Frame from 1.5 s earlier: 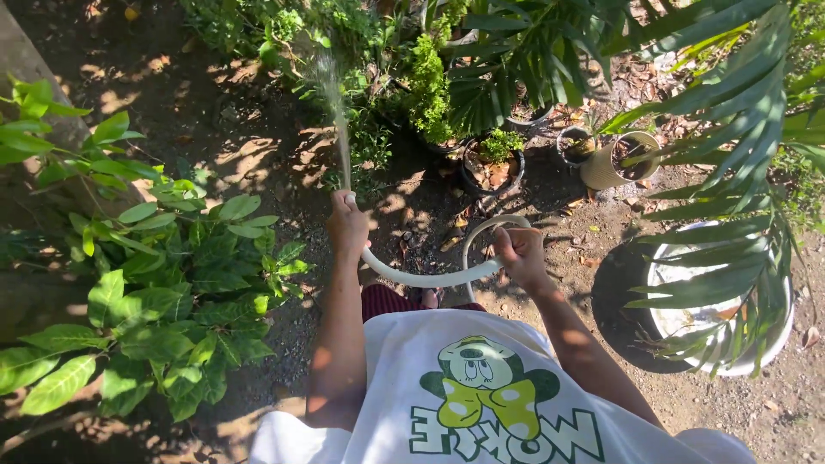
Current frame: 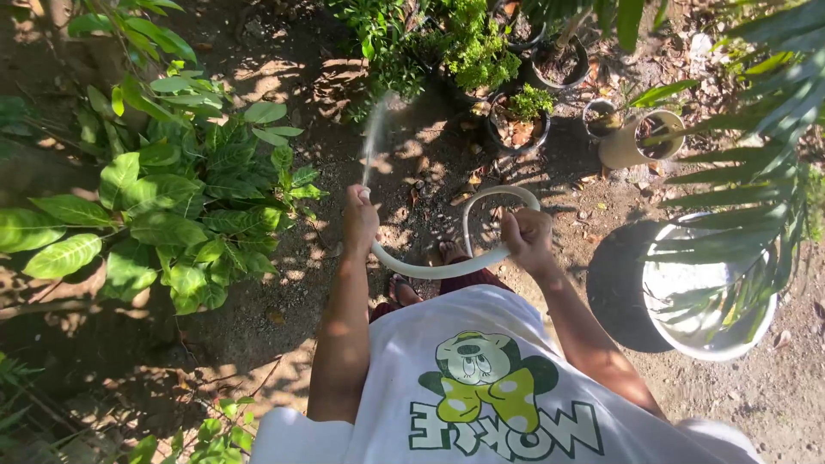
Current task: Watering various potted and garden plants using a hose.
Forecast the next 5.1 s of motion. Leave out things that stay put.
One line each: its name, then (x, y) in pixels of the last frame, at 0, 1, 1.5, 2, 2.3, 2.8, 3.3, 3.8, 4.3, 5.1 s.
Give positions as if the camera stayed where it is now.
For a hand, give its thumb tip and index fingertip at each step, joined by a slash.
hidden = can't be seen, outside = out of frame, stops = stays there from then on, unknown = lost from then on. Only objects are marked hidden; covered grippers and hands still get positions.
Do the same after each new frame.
white garden hose: (436, 272) (483, 238) (484, 225) (482, 219) (481, 220) (480, 222) (480, 225) (478, 223) (479, 222) (464, 259)
left hand: (360, 192)/(365, 189) (383, 178)/(381, 171) (387, 170)/(385, 164) (387, 166)/(384, 161) (386, 167)/(383, 162) (383, 173)/(381, 166) (377, 176)/(376, 169) (364, 167)/(359, 161) (365, 155)/(362, 148) (344, 254)/(337, 246)
right hand: (508, 214)/(510, 242) (530, 167)/(538, 188) (532, 149)/(542, 174) (532, 145)/(539, 172) (530, 145)/(536, 171) (529, 146)/(539, 172) (525, 149)/(534, 173) (517, 149)/(527, 172) (519, 151)/(530, 173) (486, 178)/(505, 190)

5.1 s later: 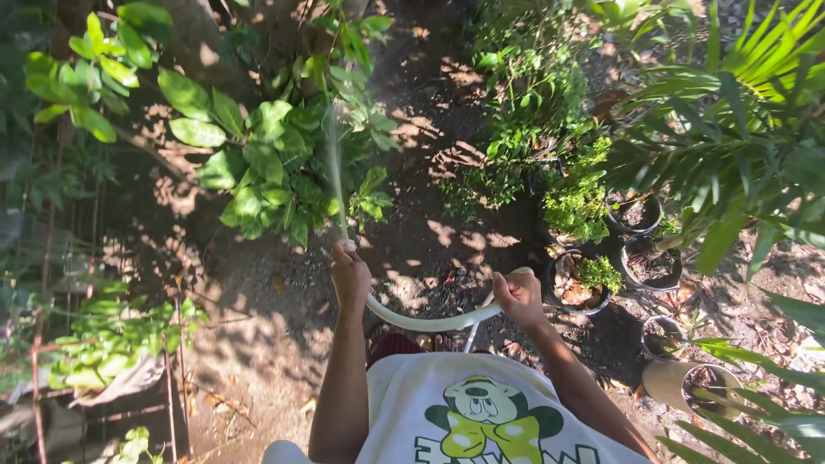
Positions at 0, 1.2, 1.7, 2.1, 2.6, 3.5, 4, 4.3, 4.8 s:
white garden hose: (432, 325) (420, 330) (417, 332) (414, 342) (398, 386) outside outside outside outside
left hand: (349, 249)/(349, 241) (334, 266)/(334, 264) (334, 274)/(331, 270) (324, 290)/(319, 284) (296, 337)/(300, 330) outside (234, 418)/(228, 402) (270, 399)/(262, 384) outside
right hand: (495, 275)/(504, 297) (476, 279)/(481, 301) (473, 277)/(483, 301) (459, 277)/(472, 299) (437, 312)/(454, 331) (434, 438)/(452, 458) (463, 404)/(474, 426) (496, 387)/(508, 415) (466, 420)/(488, 432)

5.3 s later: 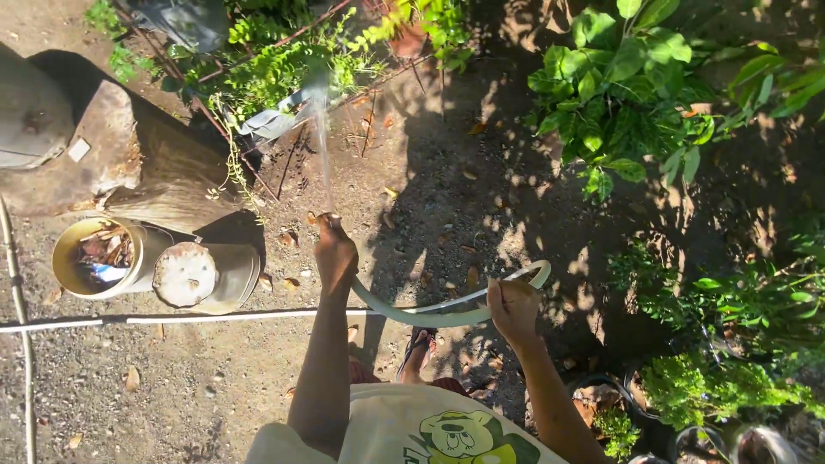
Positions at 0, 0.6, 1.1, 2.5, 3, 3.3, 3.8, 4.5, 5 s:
white garden hose: (419, 320) (293, 398) outside outside outside outside outside outside outside
left hand: (336, 220)/(335, 219) (208, 271)/(212, 262) outside/(13, 352) outside outside outside outside outside outside
right hand: (493, 277)/(498, 302) (346, 346)/(365, 364) outside outside outside outside outside outside outside

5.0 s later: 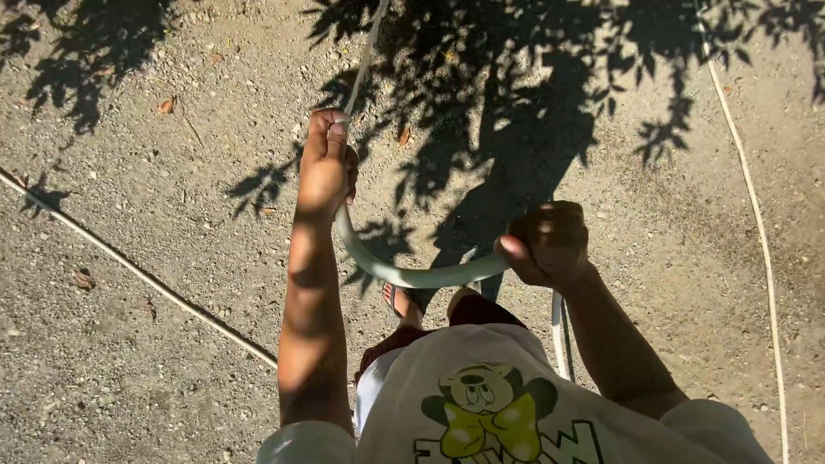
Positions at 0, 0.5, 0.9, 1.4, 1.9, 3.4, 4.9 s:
white garden hose: (410, 278) (302, 124) (167, 7) outside (46, 8) outside outside
left hand: (335, 122)/(347, 122) (256, 33)/(267, 31) outside outside outside outside outside
right hand: (498, 245)/(510, 260) (355, 40)/(362, 70) outside outside outside outside outside

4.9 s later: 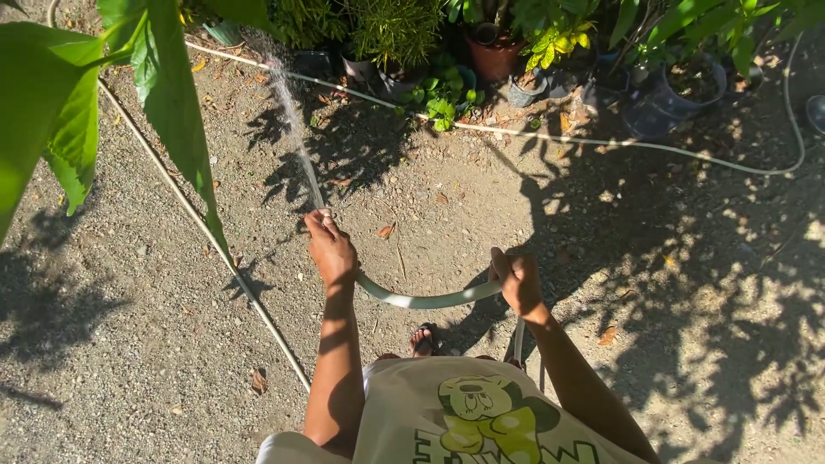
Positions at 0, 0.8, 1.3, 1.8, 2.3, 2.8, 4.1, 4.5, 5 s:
white garden hose: (423, 302) (448, 296) (465, 300) (475, 309) (501, 317) (521, 323) (520, 321) (502, 311) (464, 306)
left hand: (322, 218)/(328, 216) (379, 178)/(383, 179) (408, 191)/(411, 192) (444, 196)/(447, 198) (513, 195)/(514, 197) (558, 202)/(558, 206) (517, 199)/(516, 201) (476, 194)/(477, 195) (401, 207)/(401, 206)
right hand: (497, 252)/(497, 279) (532, 258)/(524, 288) (552, 273)/(544, 301) (564, 290)/(551, 313) (596, 320)/(573, 347) (622, 341)/(590, 361) (623, 325)/(594, 348) (598, 298)/(576, 325) (547, 276)/(537, 291)

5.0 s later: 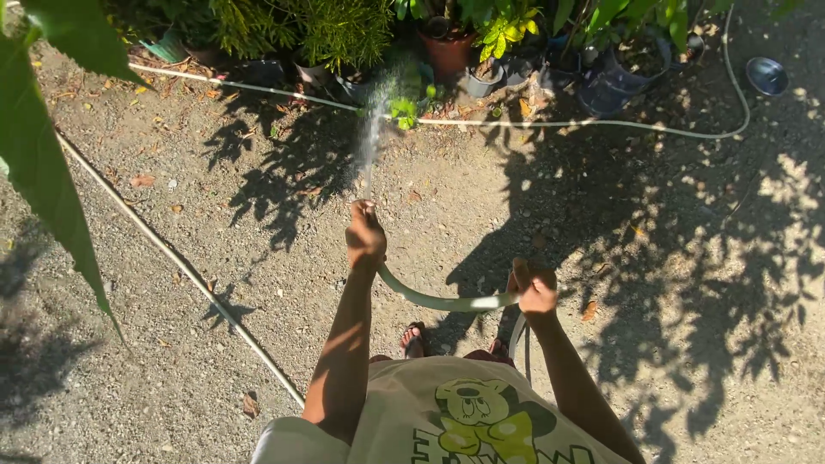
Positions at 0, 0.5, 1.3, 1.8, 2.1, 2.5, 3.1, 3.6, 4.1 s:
white garden hose: (442, 303) (401, 313) (423, 307) (426, 304) (429, 304) (453, 313) (569, 310) (712, 277) (815, 230)
left hand: (368, 212)/(368, 211) (285, 238)/(287, 237) (319, 221)/(319, 222) (319, 221)/(319, 221) (326, 221)/(327, 222) (380, 214)/(380, 213) (548, 191)/(545, 195) (700, 171)/(690, 170) outside
right hand: (518, 264)/(511, 279) (464, 262)/(468, 290) (495, 261)/(492, 287) (499, 252)/(495, 280) (501, 251)/(497, 281) (533, 275)/(530, 305) (649, 317)/(636, 337) (795, 302)/(775, 322) outside

